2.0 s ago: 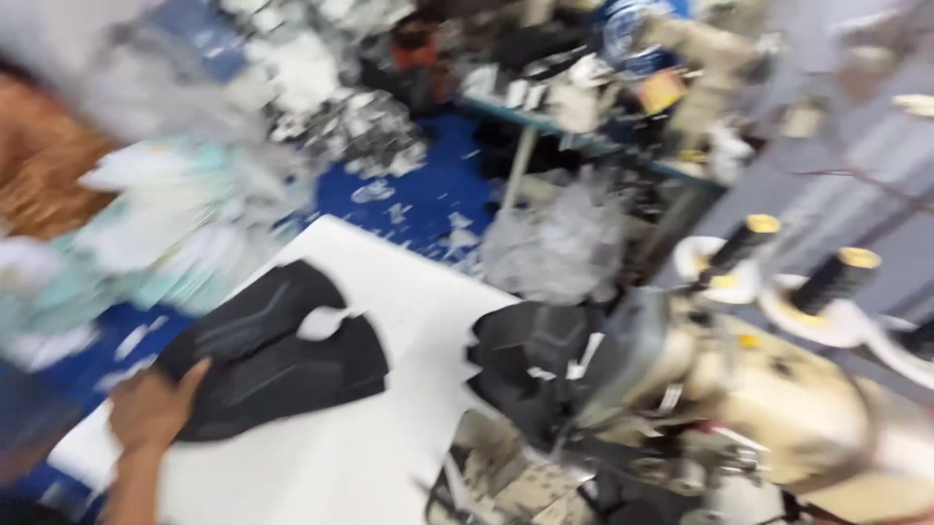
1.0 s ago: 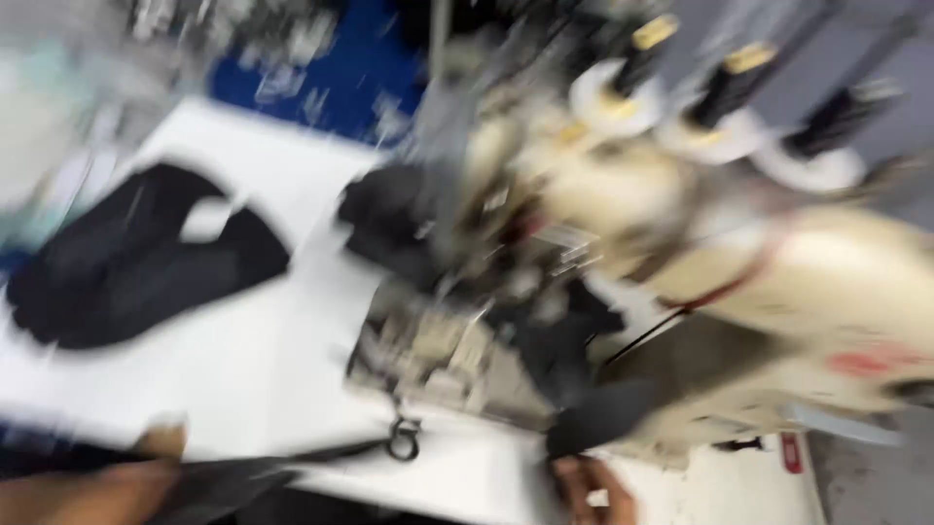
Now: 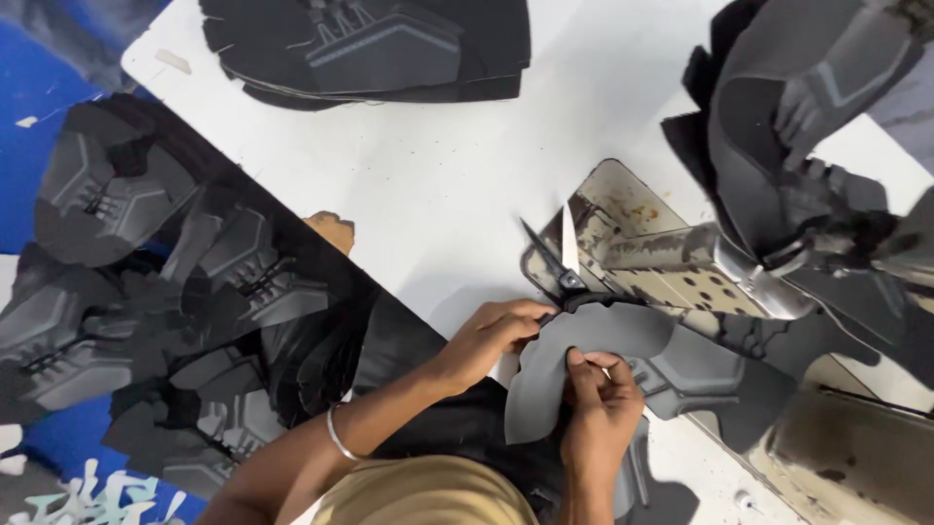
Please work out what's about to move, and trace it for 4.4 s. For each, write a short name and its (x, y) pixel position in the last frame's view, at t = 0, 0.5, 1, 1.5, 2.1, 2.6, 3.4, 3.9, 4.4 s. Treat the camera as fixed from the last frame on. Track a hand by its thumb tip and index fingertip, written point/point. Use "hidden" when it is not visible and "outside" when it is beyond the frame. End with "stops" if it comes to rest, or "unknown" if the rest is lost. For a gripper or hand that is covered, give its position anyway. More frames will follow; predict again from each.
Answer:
black shoe upper with grey panels: (664, 397) (657, 398) (619, 522) outside outside outside outside outside outside
curved grey toe cap piece: (569, 350) (561, 341) (562, 476) (575, 456) (564, 461) (571, 458) (600, 514) (563, 462) (594, 490)
left hand: (531, 326)/(556, 320) (552, 339)/(546, 329) (530, 485)/(533, 455) (592, 524)/(604, 438) (611, 484)/(565, 485) (614, 516)/(614, 466) outside/(586, 491) (638, 512)/(661, 451) outside/(687, 508)
right hand: (576, 357)/(580, 363) (562, 351)/(563, 359) (705, 503)/(692, 446) (709, 489)/(699, 481) outside/(720, 490) (710, 512)/(703, 483) outside (699, 483)/(695, 480) (733, 524)/(728, 489)

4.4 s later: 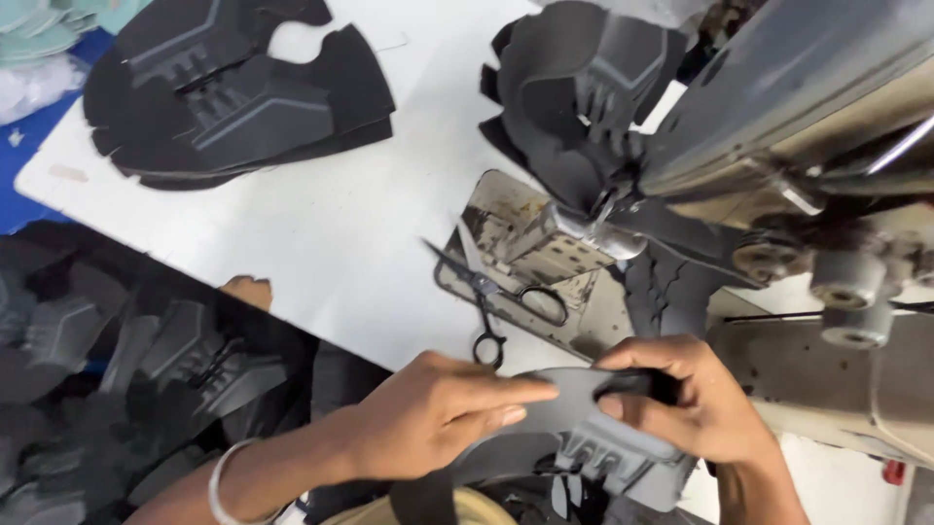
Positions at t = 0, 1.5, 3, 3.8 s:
black shoe upper with grey panels: (591, 464) (580, 278) (625, 186) (625, 186)
curved grey toe cap piece: (504, 416) (473, 256) (541, 269) (541, 269)
black shoe upper with toe cap: (591, 117) (591, 117) (507, 154) (430, 132)
black-handled scissors: (485, 286) hidden (472, 287) (511, 328)
left hand: (515, 420)/(553, 388) (530, 207)/(554, 186) (471, 201)/(458, 169) (440, 184)/(424, 194)
right hand: (612, 404)/(604, 379) (663, 271)/(708, 253) (464, 346)/(492, 298) (526, 388)/(539, 343)

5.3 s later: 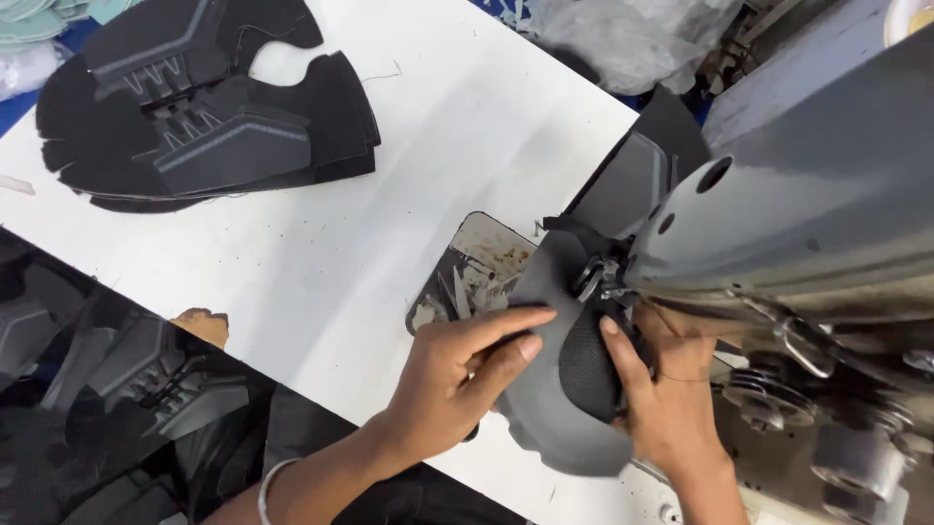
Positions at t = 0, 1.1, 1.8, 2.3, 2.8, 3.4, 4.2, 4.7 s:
black shoe upper with grey panels: (613, 284) (618, 282) (616, 297) (615, 309) (612, 313) (617, 321) (622, 330) (634, 343)
curved grey toe cap piece: (540, 365) (556, 345) (563, 340) (562, 323) (559, 316) (559, 314) (556, 313) (550, 305)
left hand: (531, 346)/(550, 315) (542, 338)/(549, 301) (533, 386)/(557, 312) (544, 365)/(554, 347) (543, 353)/(549, 338) (533, 362)/(547, 342) (523, 355)/(526, 342) (526, 343)/(535, 330)
right hand: (627, 381)/(634, 319) (649, 407)/(607, 324) (640, 409)/(620, 318) (667, 412)/(631, 311) (651, 421)/(626, 316) (600, 431)/(628, 312) (558, 421)/(617, 322) (527, 419)/(612, 328)

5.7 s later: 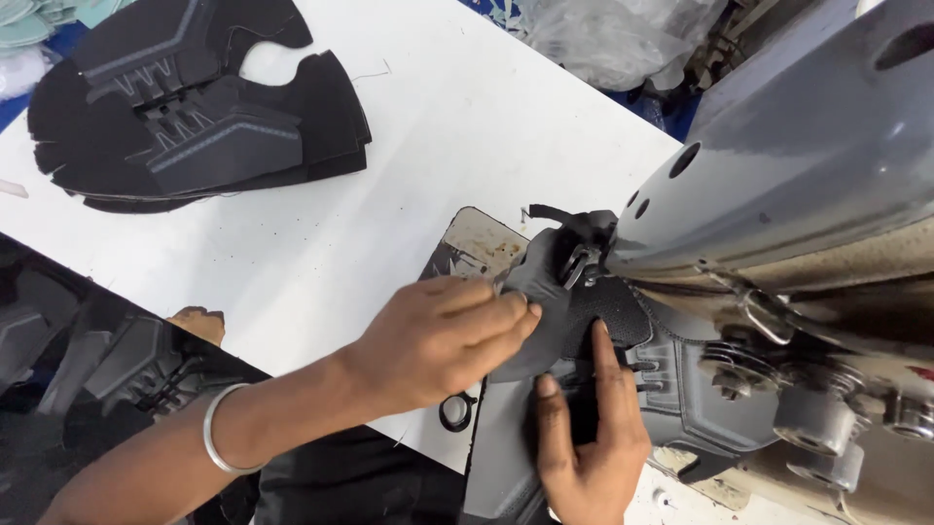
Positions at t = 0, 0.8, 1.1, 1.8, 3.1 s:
black shoe upper with grey panels: (620, 372) (607, 390) (602, 392) (605, 378) (603, 364)
curved grey toe cap piece: (537, 284) (543, 276) (543, 273) (545, 262) (546, 249)
left hand: (517, 329)/(529, 315) (507, 320)/(523, 306) (509, 318)/(515, 307) (517, 304)/(533, 288) (522, 296)/(538, 273)
right hand: (548, 381)/(602, 325) (570, 368)/(602, 325) (572, 361)/(604, 317) (567, 402)/(600, 359) (566, 397)/(601, 357)

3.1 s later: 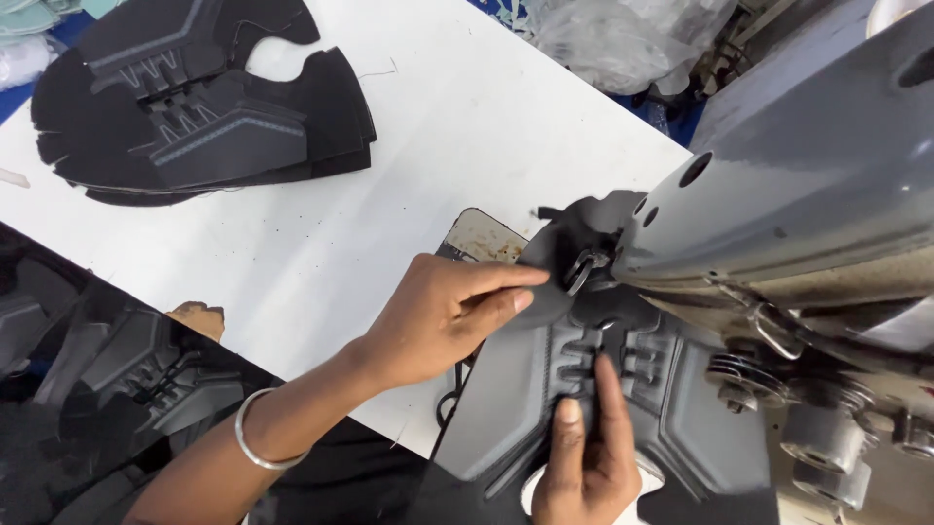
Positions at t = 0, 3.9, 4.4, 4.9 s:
black shoe upper with grey panels: (606, 372) (582, 197) (570, 195) (619, 198)
curved grey toe cap piece: (552, 255) (508, 190) (505, 211) (533, 193)
left hand: (528, 302)/(544, 280) (518, 181)/(533, 97) (514, 162)/(473, 61) (506, 128)/(509, 115)

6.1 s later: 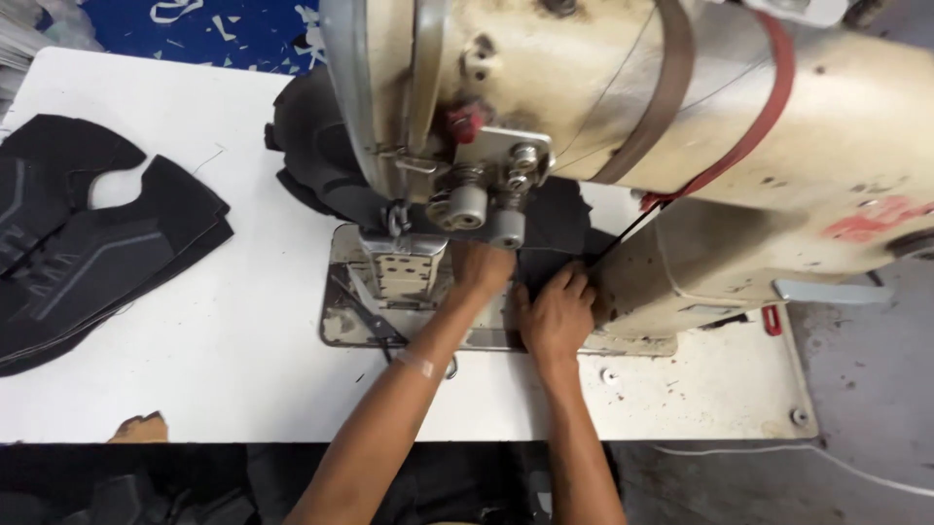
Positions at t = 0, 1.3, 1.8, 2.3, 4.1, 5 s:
black shoe upper with grey panels: (73, 241) (73, 241) (73, 241) (73, 241) (106, 225) hidden
curved grey toe cap piece: (555, 248) (467, 306) (467, 306) (467, 306) (521, 281) (565, 301)
left hand: (503, 240)/(499, 227) (259, 396)/(254, 385) (272, 383)/(266, 373) (252, 364)/(246, 356) (34, 284)/outside unknown

